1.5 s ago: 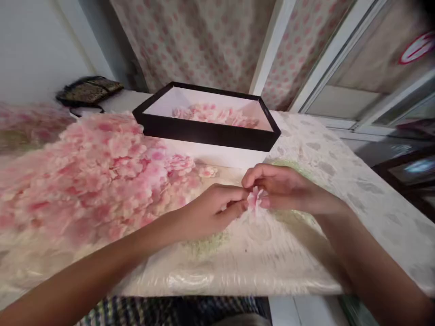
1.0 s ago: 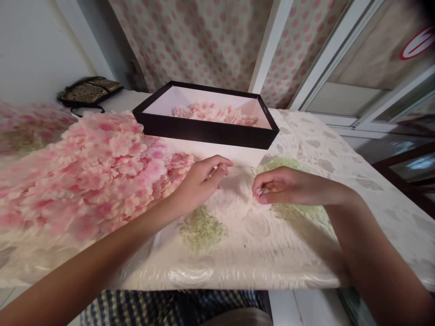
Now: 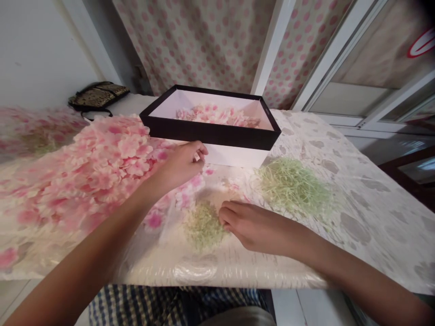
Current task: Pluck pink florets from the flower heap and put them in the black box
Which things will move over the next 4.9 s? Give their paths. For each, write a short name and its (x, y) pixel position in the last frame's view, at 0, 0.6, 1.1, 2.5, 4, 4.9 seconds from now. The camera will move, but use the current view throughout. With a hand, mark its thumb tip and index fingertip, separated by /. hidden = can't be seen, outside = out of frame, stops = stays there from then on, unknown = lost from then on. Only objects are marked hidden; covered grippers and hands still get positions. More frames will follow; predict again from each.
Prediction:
pink floret: hidden (216, 165) (220, 163) (230, 181) (230, 172) (227, 166)
left hand: (202, 161)/(207, 158) (212, 165)/(205, 171) (219, 163)/(211, 170) (237, 172)/(226, 182) (237, 175)/(234, 173) (225, 167)/(230, 164)
right hand: (236, 223)/(230, 232) (231, 217)/(230, 226) (229, 212)/(219, 218) (235, 183)/(241, 185) (256, 162)/(258, 162) (256, 169)/(247, 174)

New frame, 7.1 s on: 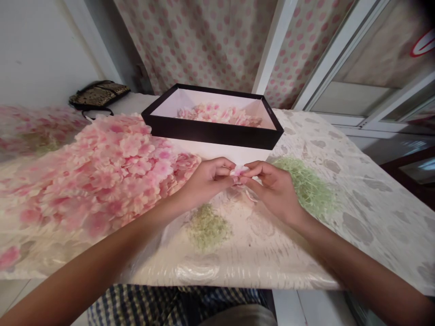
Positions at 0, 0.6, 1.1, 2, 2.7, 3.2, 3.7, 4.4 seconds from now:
pink floret: (239, 172) (238, 174) (239, 174) (249, 172) (263, 161) (257, 188) (254, 195) (242, 104)
left hand: (241, 180)/(239, 175) (241, 182)/(238, 177) (240, 180)/(239, 177) (235, 188)/(237, 192) (244, 180)/(242, 183) (249, 190)/(247, 193) (247, 196)/(241, 203) (187, 127)/(198, 134)
right hand: (241, 179)/(244, 179) (242, 181)/(247, 183) (244, 182)/(248, 186) (251, 172)/(246, 173) (258, 164)/(261, 160) (256, 188)/(257, 190) (251, 197)/(255, 195) (309, 143)/(294, 97)

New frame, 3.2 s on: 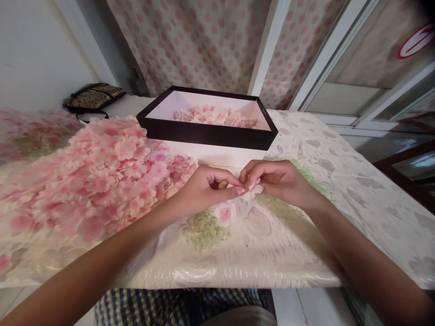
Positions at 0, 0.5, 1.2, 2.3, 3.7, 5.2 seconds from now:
pink floret: (252, 189) (250, 196) (235, 107) hidden hidden hidden
left hand: (245, 191)/(243, 194) (243, 197)/(237, 204) (182, 130)/(193, 137) (202, 170)/(209, 174) (230, 176)/(229, 174) (233, 178)/(229, 161)
right hand: (252, 189)/(252, 191) (247, 198)/(251, 196) (300, 144)/(286, 99) (237, 178)/(226, 182) (232, 181)/(234, 177) (232, 178)/(241, 167)

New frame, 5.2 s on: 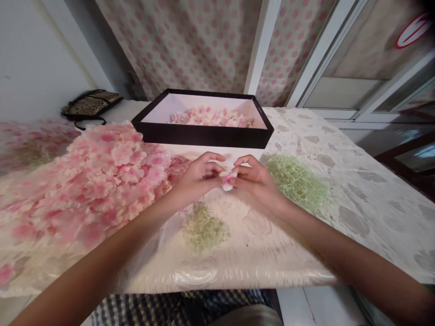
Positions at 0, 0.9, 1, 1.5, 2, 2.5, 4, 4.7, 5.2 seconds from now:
pink floret: (228, 179) (228, 178) (228, 179) (228, 178) (213, 156) (214, 161) (266, 151) (257, 167) (257, 176)
left hand: (231, 179)/(226, 162) (231, 177)/(225, 162) (231, 178)/(225, 162) (230, 179)/(225, 162) (215, 158)/(205, 145) (214, 162)/(208, 148) (225, 172)/(224, 159) (225, 174)/(228, 169) (235, 185)/(240, 184)
right hand: (229, 179)/(238, 167) (228, 179)/(242, 169) (228, 179)/(242, 168) (226, 180)/(239, 167) (220, 199)/(206, 200) (219, 195)/(216, 199) (260, 157)/(269, 157) (260, 171)/(257, 171) (257, 180)/(264, 177)

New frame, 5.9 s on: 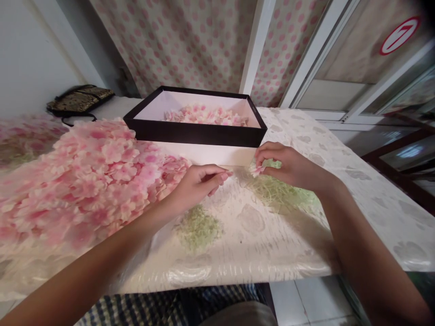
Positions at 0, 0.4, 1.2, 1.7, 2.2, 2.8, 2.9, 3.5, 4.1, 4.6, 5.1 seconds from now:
pink floret: (257, 168) (247, 190) (245, 201) (245, 203) (243, 203) (246, 209) (246, 210) (242, 209) hidden hidden hidden
left hand: (230, 176)/(233, 178) (238, 192)/(238, 199) (240, 199)/(235, 208) (245, 201)/(243, 208) (238, 199)/(230, 211) (241, 208)/(240, 216) (241, 209)/(240, 216) (236, 204)/(234, 216) (220, 189)/(240, 187) (192, 164)/(198, 159) (191, 159)/(189, 168)
right hand: (257, 170)/(257, 173) (243, 191)/(243, 197) (245, 196)/(246, 203) (248, 199)/(254, 203) (246, 197)/(242, 203) (246, 212)/(248, 215) (247, 210)/(249, 215) (243, 200)/(242, 205) (217, 217)/(216, 224) (231, 209)/(222, 220) (228, 196)/(213, 199)

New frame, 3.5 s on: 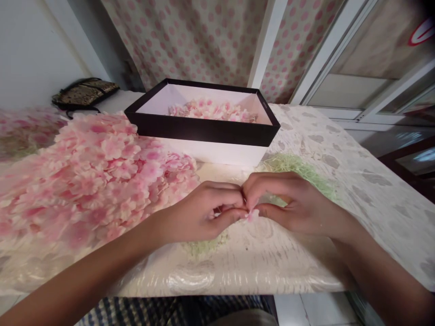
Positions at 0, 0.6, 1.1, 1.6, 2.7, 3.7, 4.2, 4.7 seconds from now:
pink floret: hidden hidden hidden (196, 158) (230, 168) (232, 169) (230, 169) (232, 173)
left hand: (245, 209)/(242, 222) (225, 190)/(247, 188) (196, 162)/(203, 157) (196, 157)/(193, 166) (221, 177)/(223, 150) (229, 174)/(224, 169) (233, 169)/(231, 173) (235, 178)/(231, 175)
right hand: (251, 204)/(252, 211) (222, 220)/(220, 227) (237, 212)/(227, 223) (235, 198)/(218, 201) (238, 170)/(239, 169) (246, 174)/(239, 178) (238, 182)/(229, 186) (236, 179)/(237, 179)

